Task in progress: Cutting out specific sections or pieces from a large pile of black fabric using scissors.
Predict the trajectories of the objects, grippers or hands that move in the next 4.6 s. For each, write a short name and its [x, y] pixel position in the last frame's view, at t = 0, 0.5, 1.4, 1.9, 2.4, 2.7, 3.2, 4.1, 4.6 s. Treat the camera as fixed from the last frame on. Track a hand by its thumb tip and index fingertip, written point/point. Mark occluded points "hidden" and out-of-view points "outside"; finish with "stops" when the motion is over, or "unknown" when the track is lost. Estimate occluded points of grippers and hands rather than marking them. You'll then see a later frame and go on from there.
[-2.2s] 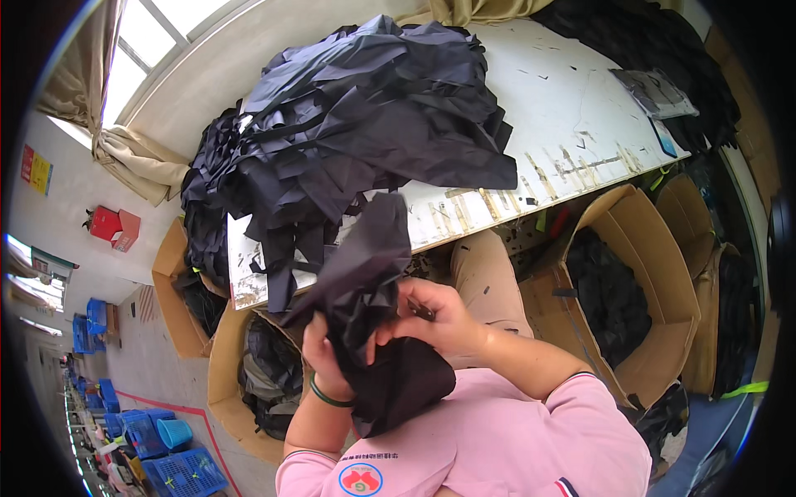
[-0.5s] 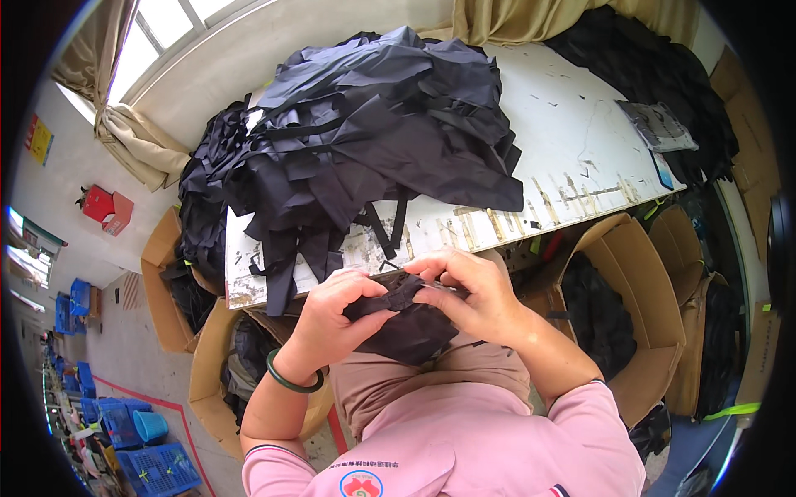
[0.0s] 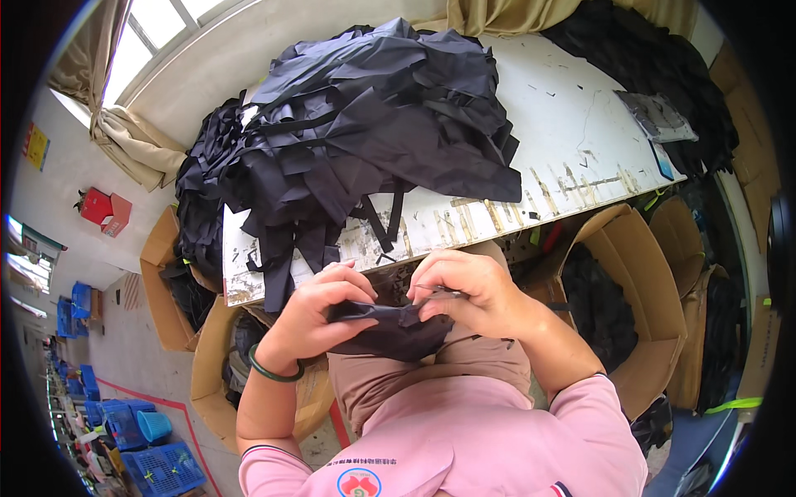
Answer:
metal thread snips: [442, 294] [438, 289] [433, 280] [421, 291] [425, 320] [410, 320] [410, 320] [414, 319] [425, 324]
black fabric piece with strap: [392, 331] [419, 346] [413, 334] [415, 353] [401, 311] [395, 300] [393, 297] [402, 305] [407, 329]
left hand: [370, 321]/[369, 307] [409, 289]/[409, 270] [401, 322]/[392, 317] [408, 343]/[399, 341] [387, 306]/[379, 309] [391, 312]/[381, 312] [391, 314]/[380, 314] [401, 321]/[391, 320] [401, 327]/[395, 326]
right hand: [426, 312]/[423, 297] [417, 317]/[420, 306] [414, 305]/[408, 292] [416, 326]/[413, 314] [418, 336]/[420, 333] [404, 339]/[411, 339] [400, 340]/[409, 338] [402, 339]/[413, 326] [417, 342]/[429, 331]

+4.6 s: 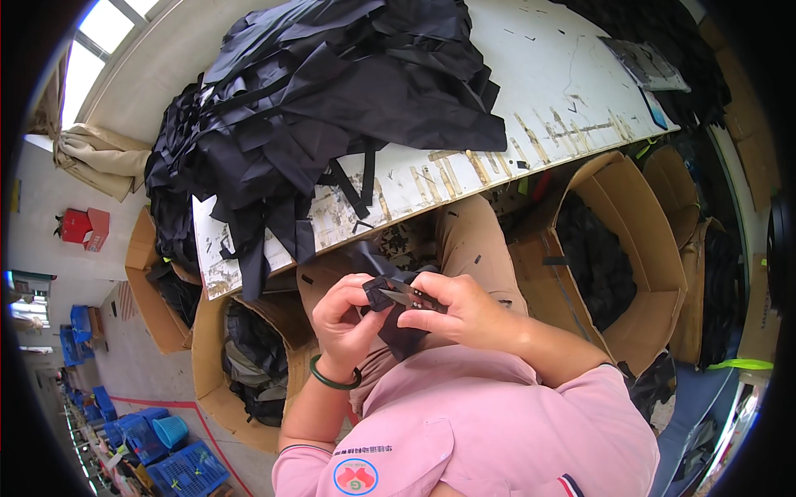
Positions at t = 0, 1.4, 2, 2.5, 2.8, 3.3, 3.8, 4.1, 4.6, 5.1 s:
metal thread snips: [410, 298] [428, 306] [432, 306] [434, 314] [431, 322] [426, 332] [427, 339] [426, 335] [425, 310] [426, 307]
black fabric piece with strap: [392, 304] [402, 322] [405, 326] [400, 335] [395, 343] [396, 358] [398, 363] [398, 363] [402, 322] [405, 321]
left hand: [385, 303]/[378, 303] [398, 324]/[397, 316] [398, 330]/[399, 323] [394, 340]/[396, 331] [390, 346]/[395, 338] [390, 360]/[396, 351] [397, 364]/[404, 357] [399, 363]/[406, 356] [404, 315]/[403, 306] unknown
right hand: [404, 320]/[416, 305] [427, 330]/[441, 302] [434, 329]/[445, 305] [438, 340]/[451, 317] [439, 344]/[450, 319] [437, 351]/[443, 324] [437, 358]/[441, 329] [441, 349]/[447, 326] [429, 335]/[445, 309] [424, 333]/[441, 308]

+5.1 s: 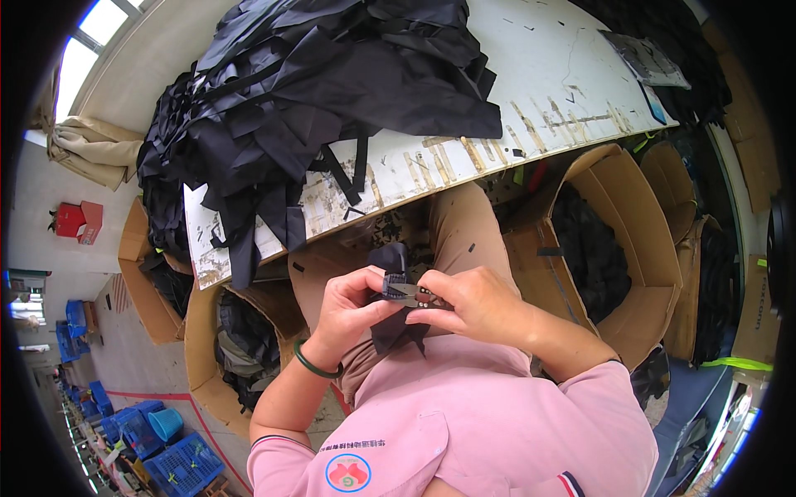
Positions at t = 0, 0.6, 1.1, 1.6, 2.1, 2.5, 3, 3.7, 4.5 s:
metal thread snips: [418, 296] [435, 263] hidden hidden hidden hidden [430, 191] [383, 114] [355, 195]
black fabric piece with strap: [397, 310] [400, 310] [456, 247] [633, 250] hidden hidden hidden hidden hidden
black fabric piece with strap: [398, 98] [398, 98] [398, 98] [386, 87] [281, 198] [450, 471] [381, 248] [301, 222] [266, 232]
right hand: [415, 323]/[434, 297] [423, 297]/[436, 286] [567, 222]/[571, 225] [642, 295]/[640, 301] [531, 178]/[535, 148] [424, 365]/[391, 361] [411, 206]/[405, 210] [341, 147]/[336, 127] [321, 220]/[325, 201]

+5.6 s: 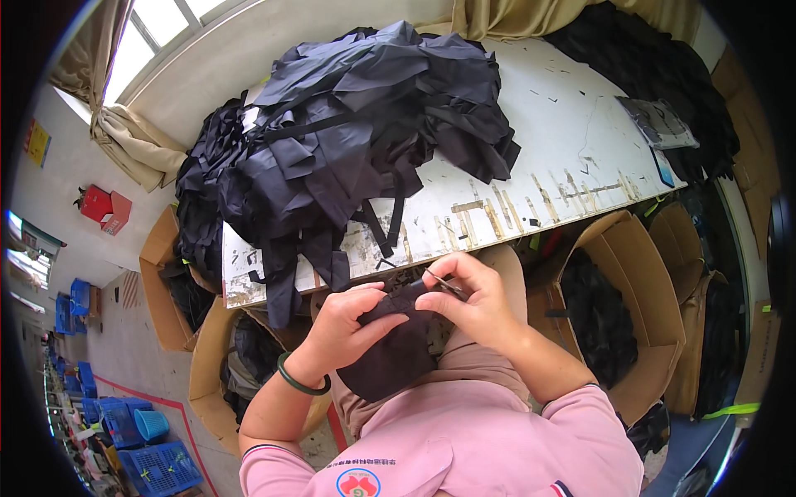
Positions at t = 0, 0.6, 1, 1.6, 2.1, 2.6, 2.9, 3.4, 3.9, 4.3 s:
metal thread snips: [446, 286] [449, 309] [443, 297] [434, 282] [421, 290] [433, 315] [414, 326] [413, 325] [417, 328] [425, 332]
black fabric piece with strap: [391, 342] [390, 347] [425, 335] [418, 332] [418, 343] [402, 323] [402, 314] [404, 311] [407, 313] [409, 327]
left hand: [402, 322]/[394, 313] [381, 325]/[393, 316] [409, 298]/[410, 282] [406, 325]/[399, 320] [408, 342]/[404, 336] [392, 317]/[381, 317] [395, 320]/[384, 318] [400, 325]/[390, 325] [403, 333]/[394, 331] [401, 337]/[396, 334]
right hand: [421, 301]/[426, 282] [423, 339]/[423, 326] [426, 317]/[433, 307] [415, 303]/[411, 299] [414, 320]/[407, 310] [429, 329]/[429, 328] [412, 345]/[419, 352] [405, 347]/[416, 338] [408, 345]/[418, 341] [421, 346]/[431, 347]

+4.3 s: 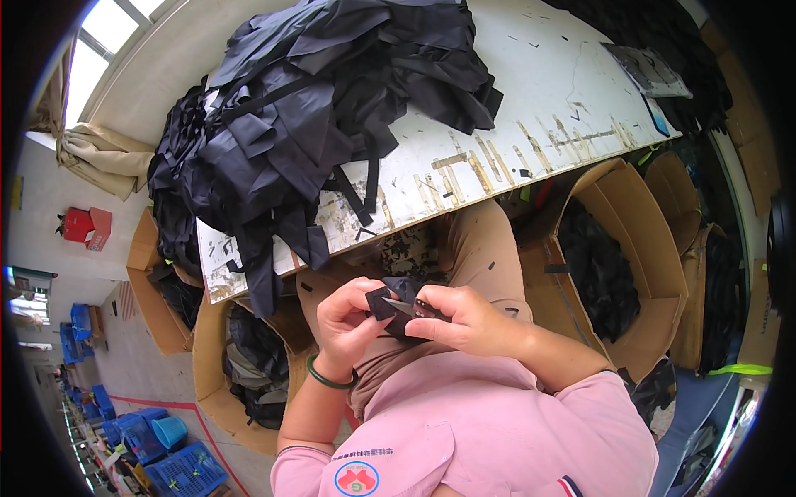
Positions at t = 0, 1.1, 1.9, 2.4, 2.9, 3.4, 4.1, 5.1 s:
metal thread snips: [414, 308] [427, 319] [428, 320] [430, 320] [430, 318] [433, 326] [438, 323] [436, 351]
black fabric piece with strap: [396, 304] [410, 323] [412, 324] [411, 325] [414, 327] [415, 333] [417, 341] [412, 374]
left hand: [389, 316]/[382, 314] [399, 335]/[396, 330] [399, 335]/[396, 330] [396, 337]/[395, 332] [403, 340]/[401, 333] unknown
right hand: [411, 325]/[423, 324] [426, 341]/[445, 319] [426, 343]/[448, 319] [432, 344]/[447, 325] [430, 340]/[451, 317] [433, 348]/[456, 324] [439, 343]/[463, 324] [447, 369]/[460, 344]

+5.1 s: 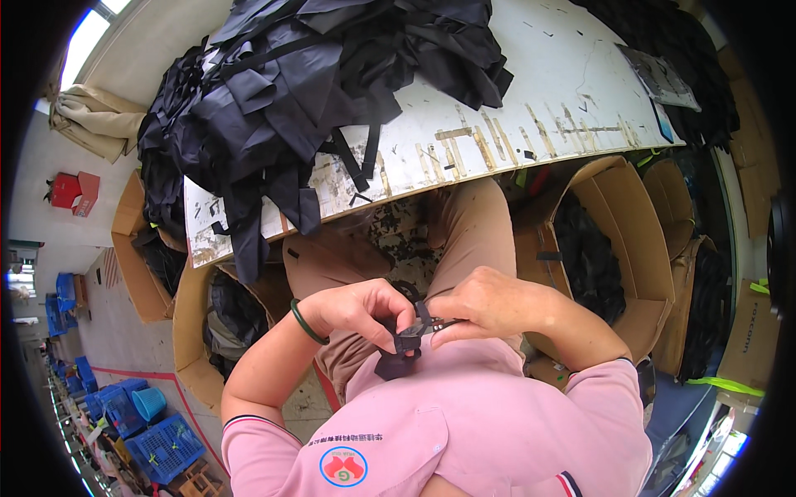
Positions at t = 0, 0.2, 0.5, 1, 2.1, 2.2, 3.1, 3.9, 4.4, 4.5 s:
metal thread snips: [429, 327] [429, 330] [426, 331] [423, 292] [450, 253] [463, 242] hidden [440, 218] [455, 207] [458, 205]
black fabric piece with strap: [402, 350] [402, 351] [402, 353] [400, 295] [406, 296] [406, 295] [591, 242] hidden hidden hidden
black fabric piece with strap: hidden hidden hidden hidden hidden hidden [341, 5] [387, 180] [474, 365] [494, 304]
left hand: [392, 352]/[400, 345] [394, 355]/[403, 347] [395, 357]/[408, 349] [400, 291]/[401, 281] [403, 295]/[402, 287] [404, 294]/[402, 286] [325, 11]/[296, 10] [345, 289]/[344, 279] [319, 302]/[386, 270] [357, 282]/[414, 251]
right hand: [440, 346]/[454, 321] [441, 348]/[456, 320] [440, 349]/[455, 323] [424, 318]/[446, 292] [439, 291]/[450, 280] [445, 275]/[452, 268] [633, 305]/[626, 308] [426, 231]/[422, 198] [453, 341]/[442, 324] [469, 279]/[458, 260]

